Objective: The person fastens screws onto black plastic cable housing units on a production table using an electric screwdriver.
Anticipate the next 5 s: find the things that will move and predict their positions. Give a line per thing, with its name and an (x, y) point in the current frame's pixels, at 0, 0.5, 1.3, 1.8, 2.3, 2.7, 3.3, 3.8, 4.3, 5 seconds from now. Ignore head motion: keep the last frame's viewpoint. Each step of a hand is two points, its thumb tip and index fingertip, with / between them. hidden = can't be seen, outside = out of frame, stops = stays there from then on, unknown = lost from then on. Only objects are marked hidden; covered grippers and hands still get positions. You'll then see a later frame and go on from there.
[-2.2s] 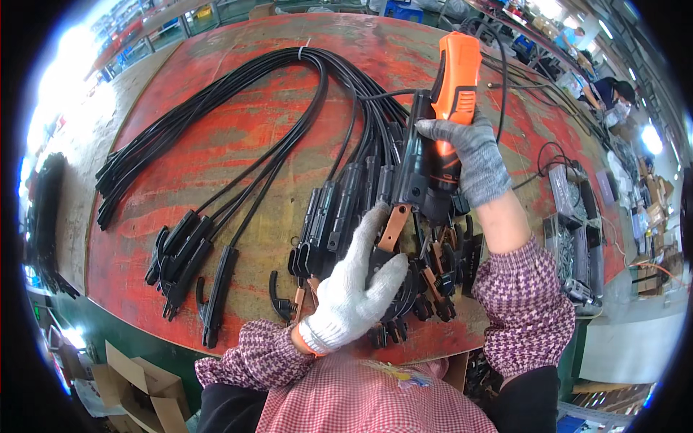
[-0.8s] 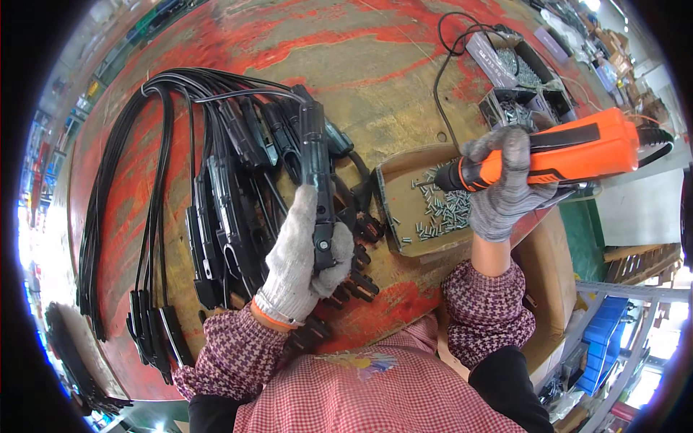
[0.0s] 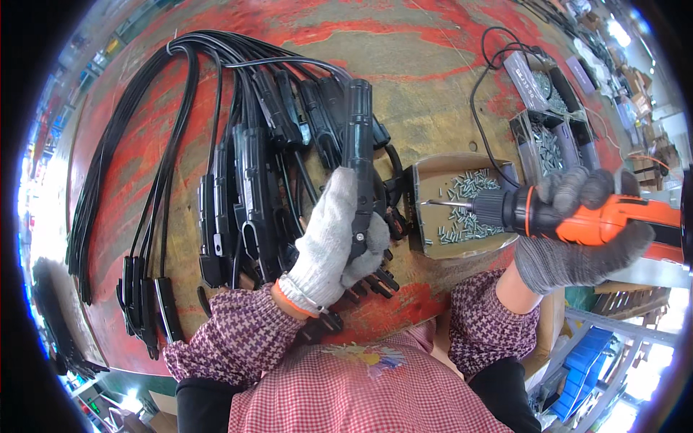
orange electric screwdriver: (585, 220) (563, 207) (477, 104) (469, 83) (588, 252) (559, 247) (242, 115) (152, 83) (242, 51) (289, 47)
black clamp housing with cable: (360, 168) (364, 166) (366, 168) (369, 168) (198, 231) (157, 262) stops
black clamp housing with cable: hidden hidden hidden hidden hidden (205, 246) (162, 215) (165, 221) (248, 192) (261, 192)
left hand: (341, 173)/(370, 197) (333, 170)/(371, 206) (337, 174)/(375, 205) (340, 170)/(381, 203) (194, 285)/(194, 259) (225, 302)/(201, 264) (152, 267)/(163, 206) (227, 324)/(207, 240) (259, 263)/(244, 212) (265, 290)/(216, 211)
right hand: (651, 258)/(627, 162) (660, 267)/(637, 150) (595, 34)/outside (442, 35)/(403, 13) (638, 305)/(627, 174) (604, 292)/(578, 174) (198, 191)/(221, 127) (122, 143)/(139, 92) (205, 104)/(231, 60) (244, 104)/(265, 70)

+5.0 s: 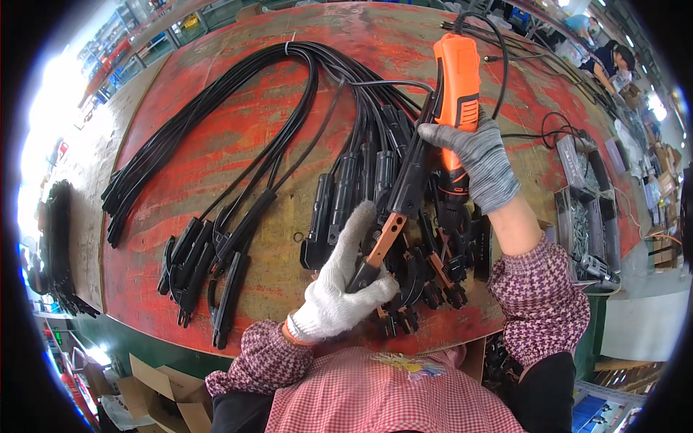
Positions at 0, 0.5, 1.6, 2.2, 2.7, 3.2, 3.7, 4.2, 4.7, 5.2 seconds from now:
orange electric screwdriver: (458, 108) (508, 130) (596, 254) (584, 233) (583, 244) (582, 236) (587, 235) (587, 241) (578, 227) hidden
black clamp housing with cable: (400, 200) (445, 187) (457, 215) (459, 211) (461, 213) stops
left hand: (390, 274)/(368, 201) (414, 190)/(462, 235) (445, 208)/(465, 227) (464, 220)/(465, 223) (466, 222)/(467, 223) (449, 213)/(466, 241) (451, 212)/(468, 247) (453, 213)/(469, 250) (450, 214)/(465, 258) (447, 214)/(463, 257)
right hand: (418, 133)/(431, 115) (470, 153)/(485, 137) (645, 265)/(635, 215) (648, 238)/(631, 186) (652, 272)/(626, 192) (645, 243)/(625, 190) (652, 239)/(624, 182) (657, 239)/(625, 181) (651, 209)/(613, 159) unknown

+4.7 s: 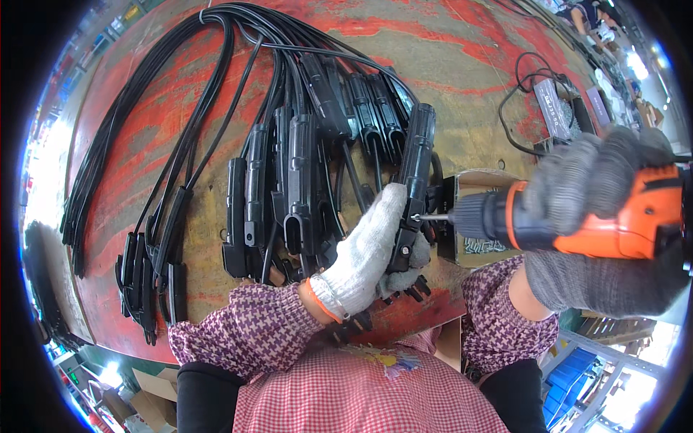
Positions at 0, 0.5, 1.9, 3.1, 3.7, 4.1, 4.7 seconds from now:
orange electric screwdriver: (579, 219) hidden (585, 288) (523, 157) outside (342, 9) (470, 67)
black clamp housing with cable: (413, 186) (412, 187) (371, 208) hidden hidden hidden hidden
black clamp housing with cable: hidden hidden hidden (245, 230) (221, 205) (306, 191) (390, 173)
left hand: (393, 189)/(419, 243) (389, 188)/(416, 243) (360, 234)/(385, 245) (239, 241)/(257, 181) (277, 330)/(277, 227) (332, 259)/(304, 186) (355, 185)/(399, 218)

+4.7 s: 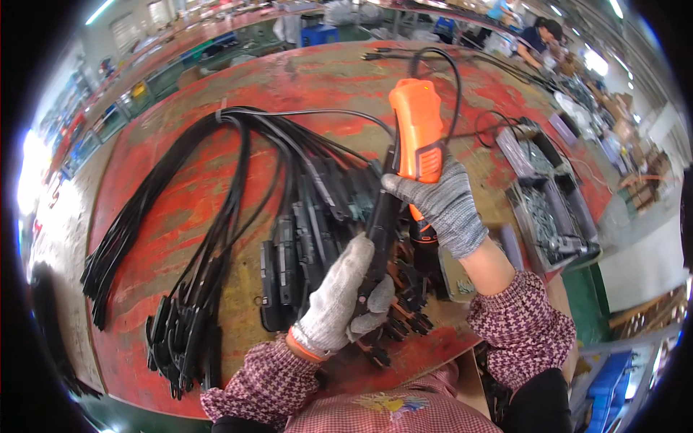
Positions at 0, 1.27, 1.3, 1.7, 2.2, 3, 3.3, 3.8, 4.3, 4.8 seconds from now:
orange electric screwdriver: (419, 152) (560, 233) (561, 234) (534, 229) (508, 221) (503, 218) (488, 210) (453, 177) (490, 180) (519, 258)
black clamp housing with cable: (379, 233) (389, 232) (389, 232) (394, 236) (394, 233) (395, 232) (394, 231) (391, 232) (386, 234) (213, 341)
left hand: (358, 241)/(390, 261) (369, 238)/(395, 247) (370, 238)/(395, 248) (380, 243)/(401, 256) (384, 241)/(401, 260) (385, 240)/(402, 263) (386, 239)/(403, 263) (381, 240)/(398, 258) (381, 241)/(395, 259) (219, 355)/(203, 344)
right hand: (384, 180)/(404, 157) (555, 227)/(558, 201) (564, 229)/(562, 201) (601, 221)/(564, 167) (587, 203)/(537, 149) (578, 203)/(522, 153) (573, 190)/(508, 138) (498, 139)/(437, 109) (508, 175)/(468, 145) (515, 265)/(505, 225)

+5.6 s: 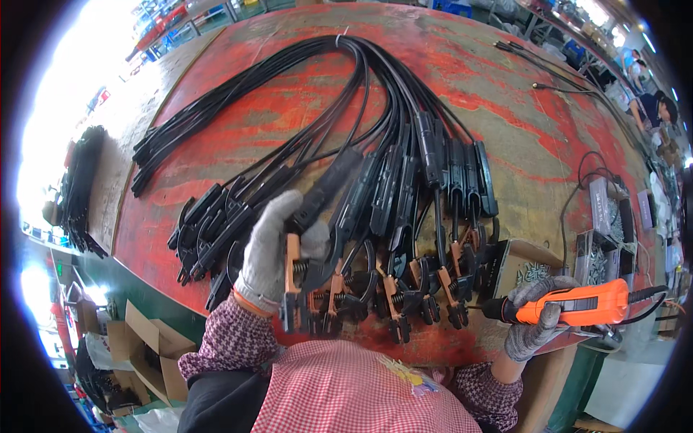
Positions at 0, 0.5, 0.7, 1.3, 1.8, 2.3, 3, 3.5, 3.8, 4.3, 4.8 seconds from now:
orange electric screwdriver: (563, 306) (502, 193) (408, 137) (449, 112) (456, 120) (479, 129) (480, 134) (539, 169) (619, 285) (605, 295) (604, 309)
black clamp housing with cable: (309, 214) (339, 217) (367, 218) (396, 198) (396, 205) (414, 206) (408, 208) (446, 209) (473, 222) stops
left hand: (290, 195)/(310, 217) (321, 214)/(354, 228) (365, 236)/(375, 230) (371, 281)/(381, 232) (373, 262)/(363, 204) (376, 270)/(367, 205) (390, 260)/(377, 203) (419, 208)/(455, 227) (459, 219)/(480, 232) stops
right hand: (546, 307)/(561, 277) (455, 216)/(468, 189) (371, 168)/(388, 151) (410, 138)/(434, 106) (419, 134)/(446, 115) (442, 135)/(466, 120) (438, 142)/(467, 127) (496, 178)/(518, 163) (628, 259)/(629, 261) (603, 275)/(614, 270) (628, 315)/(633, 283)

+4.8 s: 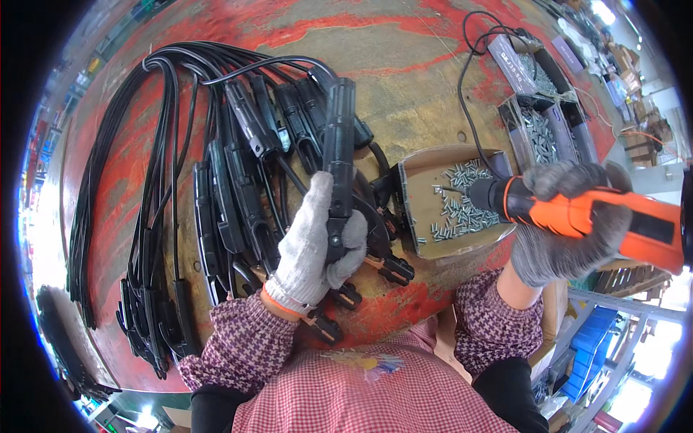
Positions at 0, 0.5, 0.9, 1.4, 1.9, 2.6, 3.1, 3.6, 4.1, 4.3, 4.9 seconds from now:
orange electric screwdriver: (579, 213) (549, 289) (549, 300) (561, 247) (552, 232) (584, 172) (575, 170) (605, 278) (545, 259) (536, 261) (538, 230)
black clamp housing with cable: (338, 168) (356, 162) (358, 165) (354, 166) (353, 166) (360, 172) (360, 173) (193, 248) (158, 301) (136, 296) hidden
left hand: (318, 180)/(353, 179) (333, 177)/(362, 193) (341, 177)/(364, 184) (333, 175)/(370, 210) (335, 177)/(370, 206) (338, 179)/(379, 221) (330, 179)/(374, 223) (194, 304)/(204, 272) (175, 320)/(140, 303) (151, 315)/(119, 301) (239, 254)/(211, 217)
right hand: (623, 219)/(611, 160) (631, 395)/(649, 167) unknown

